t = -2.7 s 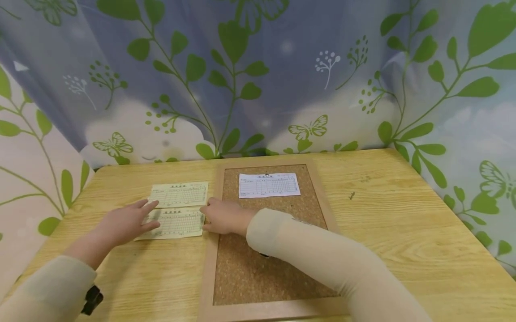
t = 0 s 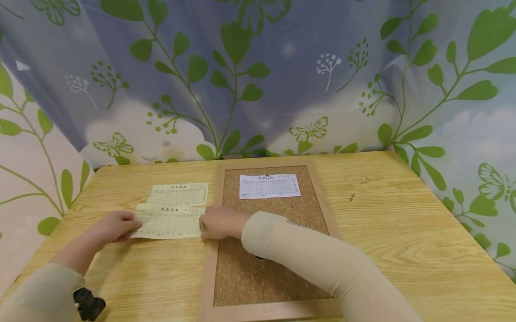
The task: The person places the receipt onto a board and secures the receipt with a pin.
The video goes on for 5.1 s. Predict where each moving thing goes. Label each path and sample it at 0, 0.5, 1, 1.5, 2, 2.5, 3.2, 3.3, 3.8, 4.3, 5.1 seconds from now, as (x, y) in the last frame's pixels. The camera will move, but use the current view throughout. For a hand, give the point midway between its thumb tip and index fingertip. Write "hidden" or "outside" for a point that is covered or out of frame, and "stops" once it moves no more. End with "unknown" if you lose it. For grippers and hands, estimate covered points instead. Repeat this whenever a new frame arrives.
yellow paper receipt: (168, 223) (163, 217) (169, 215) (177, 215) (184, 212) (192, 210) (204, 209) (207, 209) (220, 209) (228, 210) (234, 212)
left hand: (145, 224) (144, 224) (149, 223) (156, 223) (161, 217) (168, 215) (179, 213) (181, 212) (195, 211) (202, 213) (206, 214)
right hand: (206, 228) (202, 209) (209, 205) (214, 207) (221, 203) (228, 202) (241, 203) (243, 203) (255, 203) (262, 205) (267, 207)

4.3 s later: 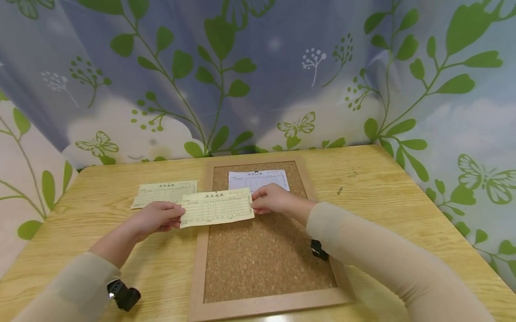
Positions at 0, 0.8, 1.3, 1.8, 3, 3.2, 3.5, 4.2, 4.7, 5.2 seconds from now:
yellow paper receipt: (217, 207) (223, 209) (227, 211) (236, 211) (247, 211) (249, 211) (252, 211) (258, 212) (262, 213) (262, 213)
left hand: (190, 212) (195, 212) (199, 214) (205, 215) (218, 214) (219, 213) (222, 212) (228, 212) (228, 212) (242, 226)
right hand: (251, 202) (256, 204) (261, 206) (268, 206) (278, 206) (280, 206) (282, 207) (287, 206) (291, 208) (291, 209)

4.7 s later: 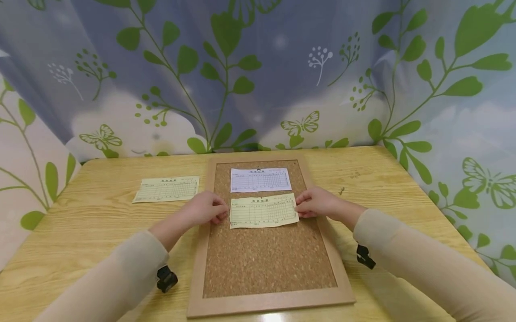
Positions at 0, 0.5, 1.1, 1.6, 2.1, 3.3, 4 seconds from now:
left hand: (230, 209) (244, 223) (244, 227) unknown
right hand: (293, 206) (293, 208) (294, 205) (292, 210) (292, 210) (319, 198) (343, 195)

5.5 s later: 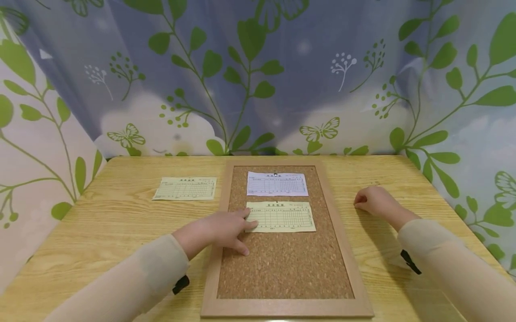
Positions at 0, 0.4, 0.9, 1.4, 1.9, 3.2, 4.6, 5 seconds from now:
small metal thumbtack: (355, 204) (354, 205) (357, 207) (358, 207) (356, 209) (341, 207) (316, 202) (306, 200)
right hand: (350, 203) (351, 204) (353, 207) (354, 207) (352, 209) (338, 205) (313, 200) (305, 200)

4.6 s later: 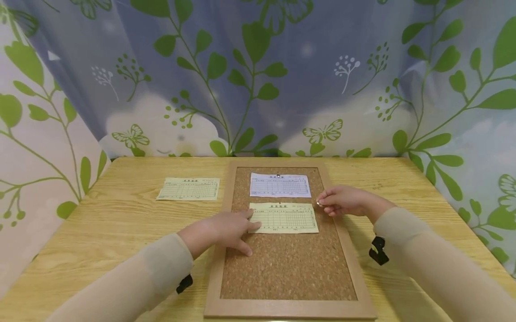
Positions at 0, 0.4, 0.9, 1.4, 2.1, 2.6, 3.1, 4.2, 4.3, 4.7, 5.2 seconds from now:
small metal thumbtack: (318, 203) (309, 201) (303, 202) (297, 201) (288, 202) (284, 202) (280, 202) stops
right hand: (315, 201) (308, 201) (302, 200) (295, 199) (288, 198) (284, 198) (280, 199) stops

